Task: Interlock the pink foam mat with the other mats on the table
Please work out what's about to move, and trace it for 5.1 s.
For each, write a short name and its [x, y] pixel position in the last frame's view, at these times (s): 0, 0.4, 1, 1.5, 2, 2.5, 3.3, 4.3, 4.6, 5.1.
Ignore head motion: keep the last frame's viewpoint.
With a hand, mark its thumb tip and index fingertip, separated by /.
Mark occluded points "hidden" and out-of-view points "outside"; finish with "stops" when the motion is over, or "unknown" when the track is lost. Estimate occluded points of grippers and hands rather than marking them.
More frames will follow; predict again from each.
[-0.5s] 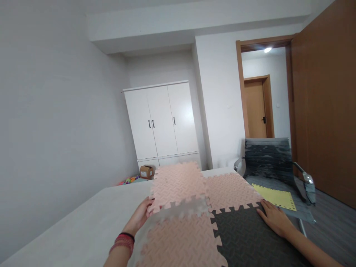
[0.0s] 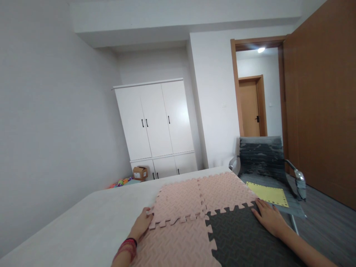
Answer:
left hand: [151, 213]/[152, 210] [155, 221]/[153, 215] [152, 232]/[156, 220] [155, 231]/[159, 225] [156, 230]/[158, 224] [161, 232]/[164, 225] [162, 234]/[166, 228] [160, 236]/[165, 227] [159, 236]/[166, 223] [159, 236]/[166, 223]
right hand: [254, 210]/[255, 201] [254, 212]/[256, 202] [203, 231]/[198, 217] [201, 230]/[196, 218] [201, 230]/[194, 220] [197, 229]/[192, 223] [187, 234]/[182, 229] [196, 223]/[196, 211] [201, 211]/[198, 209] [198, 205]/[196, 196]

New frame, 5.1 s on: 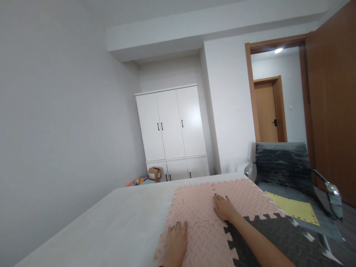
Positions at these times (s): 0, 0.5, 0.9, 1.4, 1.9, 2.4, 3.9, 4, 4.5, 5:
left hand: [181, 234]/[186, 223] [181, 233]/[186, 222] [181, 232]/[186, 221] [182, 230]/[185, 222] [180, 233]/[185, 222] [179, 233]/[177, 220] [221, 190]/[217, 188] [220, 189]/[217, 188] [176, 198]/[171, 199] [180, 202]/[172, 206]
right hand: [216, 208]/[214, 200] [211, 201]/[211, 194] [212, 194]/[212, 188] [210, 190]/[210, 184] [209, 188]/[210, 185] [269, 200]/[269, 199] unknown

